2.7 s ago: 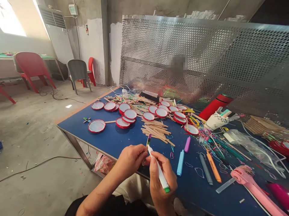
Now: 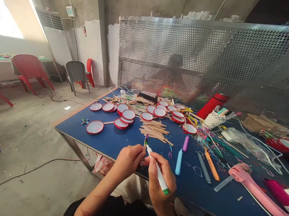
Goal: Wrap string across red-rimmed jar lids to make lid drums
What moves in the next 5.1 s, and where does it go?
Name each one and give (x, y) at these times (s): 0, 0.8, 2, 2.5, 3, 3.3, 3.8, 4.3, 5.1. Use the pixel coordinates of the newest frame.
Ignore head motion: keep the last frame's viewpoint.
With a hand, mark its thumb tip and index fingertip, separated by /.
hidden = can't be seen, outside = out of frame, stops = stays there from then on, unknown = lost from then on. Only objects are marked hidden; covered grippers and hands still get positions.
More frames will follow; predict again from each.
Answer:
white marker with green end: (158, 170) (158, 169) (156, 171) (158, 172) (158, 168) (158, 171) (157, 170) (156, 170) (177, 169)
right hand: (153, 159)/(150, 154) (153, 159)/(150, 154) (152, 159)/(148, 155) (152, 160)/(150, 155) (154, 159)/(151, 154) (153, 159)/(151, 154) (153, 159)/(150, 155) (152, 160)/(149, 155) (178, 163)/(174, 156)

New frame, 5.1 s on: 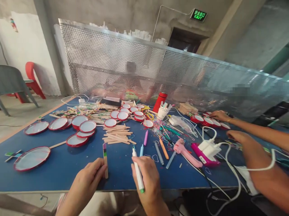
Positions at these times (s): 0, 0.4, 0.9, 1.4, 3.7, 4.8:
wooden craft stick with colored bands: (106, 161) (105, 160) (104, 158) (108, 159) (115, 160) (116, 158)
white marker with green end: (138, 170) (153, 159) (149, 160) stops
light blue marker: (142, 151) (142, 151) (142, 151) (142, 151) (142, 151) (147, 163)
left hand: (105, 165)/(103, 176) (106, 166)/(104, 173) (108, 163)/(105, 167) (106, 163)/(105, 171) (114, 163)/(110, 177) (115, 161)/(112, 171)
right hand: (136, 165)/(132, 159) (159, 156)/(151, 149) (164, 160)/(161, 157) (162, 164)/(160, 161) (156, 165)/(156, 163) (144, 158)/(140, 155)

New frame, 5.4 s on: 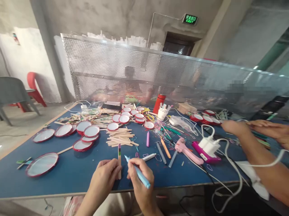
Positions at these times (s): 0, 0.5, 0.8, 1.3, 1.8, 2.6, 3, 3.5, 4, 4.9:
white marker with green end: (147, 158) (147, 158) (147, 158) (147, 158) (150, 157) (162, 160) stops
light blue marker: (138, 172) (170, 155) (217, 131) (243, 66) (154, 166) (138, 173) (132, 181) stops
right hand: (132, 163)/(129, 165) (162, 149)/(161, 145) (205, 125)/(213, 118) (224, 66)/(244, 49) (153, 165)/(145, 161) (133, 162)/(131, 163) (127, 174)/(124, 171) stops

